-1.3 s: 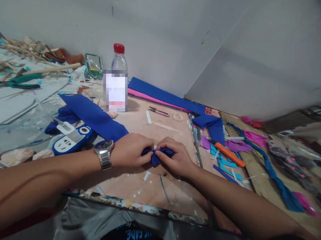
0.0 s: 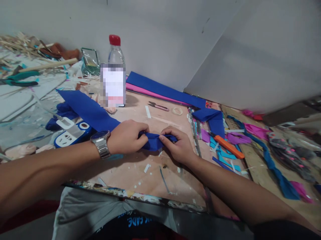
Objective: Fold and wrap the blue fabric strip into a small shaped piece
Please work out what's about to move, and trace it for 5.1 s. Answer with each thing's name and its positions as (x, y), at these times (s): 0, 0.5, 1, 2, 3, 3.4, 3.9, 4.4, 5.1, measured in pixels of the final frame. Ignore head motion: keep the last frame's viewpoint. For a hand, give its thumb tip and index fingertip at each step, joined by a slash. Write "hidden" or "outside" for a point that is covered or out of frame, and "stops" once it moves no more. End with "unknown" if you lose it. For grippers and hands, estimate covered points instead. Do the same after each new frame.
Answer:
left hand: (145, 136)/(147, 138) (153, 144)/(151, 145) (152, 144)/(152, 148) (149, 139)/(150, 141) (152, 144)/(153, 148) (146, 143)/(150, 149) (147, 144)/(150, 149) (155, 142)/(149, 148) (145, 143)/(150, 149)
right hand: (159, 136)/(161, 138) (157, 140)/(156, 142) (156, 141)/(154, 141) (156, 140)/(154, 139) (156, 141)/(154, 140) (156, 144)/(154, 142) (157, 144)/(154, 144) (156, 145)/(154, 142) (159, 143)/(154, 142)

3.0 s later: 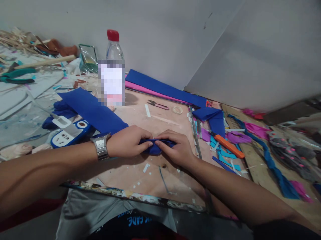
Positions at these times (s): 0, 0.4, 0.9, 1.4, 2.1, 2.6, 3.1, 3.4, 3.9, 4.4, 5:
left hand: (152, 143)/(153, 147) (145, 143)/(149, 149) (146, 143)/(150, 149) (154, 141)/(149, 147) (145, 142)/(149, 148) (153, 141)/(149, 147) (152, 141)/(148, 147) (152, 142)/(150, 146) (154, 144)/(150, 146) stops

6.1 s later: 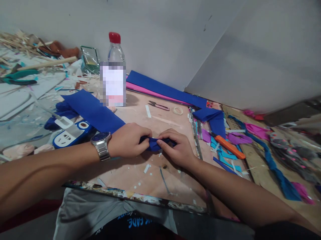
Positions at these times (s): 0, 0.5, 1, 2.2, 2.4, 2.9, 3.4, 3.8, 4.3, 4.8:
left hand: (149, 140)/(149, 143) (147, 134)/(147, 135) (148, 137)/(147, 137) (149, 145)/(151, 149) (155, 144)/(150, 149) (154, 142)/(151, 147) (156, 144)/(154, 145) (155, 142)/(151, 145) (155, 143)/(151, 144) (155, 141)/(155, 136)

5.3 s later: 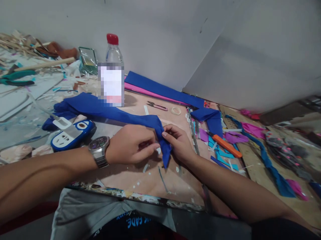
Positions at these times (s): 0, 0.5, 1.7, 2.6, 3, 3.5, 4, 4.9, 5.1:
long blue fabric strip: (123, 117) (127, 110) (127, 105) (128, 112) (127, 111) (129, 102) (129, 98) (133, 108) (134, 108)
left hand: (159, 145)/(152, 148) (155, 122)/(146, 143) (147, 121)/(145, 119) (156, 136)/(152, 131) (153, 126)/(150, 129) (153, 127)/(150, 124) (156, 136)/(152, 138) (158, 145)/(158, 145) (158, 149)/(158, 149)
right hand: (161, 133)/(162, 133) (156, 144)/(160, 144) (156, 141)/(163, 144) (155, 142)/(159, 143) (159, 138)/(163, 139) (161, 149)/(162, 148) (156, 142)/(159, 142) (161, 137)/(162, 137) (162, 137)/(163, 137)

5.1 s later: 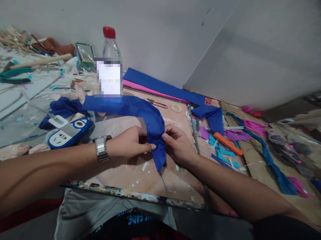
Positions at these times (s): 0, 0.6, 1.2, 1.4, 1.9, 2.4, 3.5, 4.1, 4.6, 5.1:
long blue fabric strip: (132, 105) (133, 106) (132, 102) (136, 109) (132, 108) (132, 107) (120, 102) (116, 108) (118, 109) (114, 106)
left hand: (157, 148)/(157, 147) (160, 156)/(156, 151) (147, 113)/(139, 114) (143, 114)/(136, 105) (153, 149)/(154, 144) (151, 143)/(151, 141) (141, 130)/(146, 130) (147, 137)/(151, 132) (151, 141)/(150, 142) (145, 131)/(144, 132)
right hand: (161, 135)/(163, 135) (161, 134)/(163, 134) (158, 139)/(161, 141) (158, 143)/(162, 144) (150, 152)/(154, 151) (153, 145)/(156, 142) (158, 144)/(159, 140) (157, 141)/(157, 132) (153, 143)/(154, 133) (154, 139)/(155, 130)

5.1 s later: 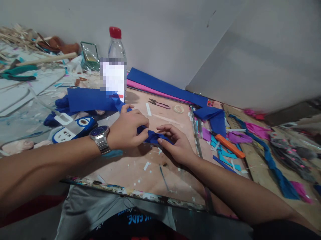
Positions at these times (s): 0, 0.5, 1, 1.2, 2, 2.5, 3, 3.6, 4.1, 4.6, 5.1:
right hand: (157, 139)/(157, 130) (158, 137)/(156, 134) (161, 135)/(159, 127) (162, 133)/(159, 127) (167, 131)/(161, 133) (176, 125)/(164, 132) (177, 125)/(168, 135) (172, 126)/(165, 128) (172, 126)/(168, 133) (171, 126)/(167, 128) (173, 125)/(169, 133)

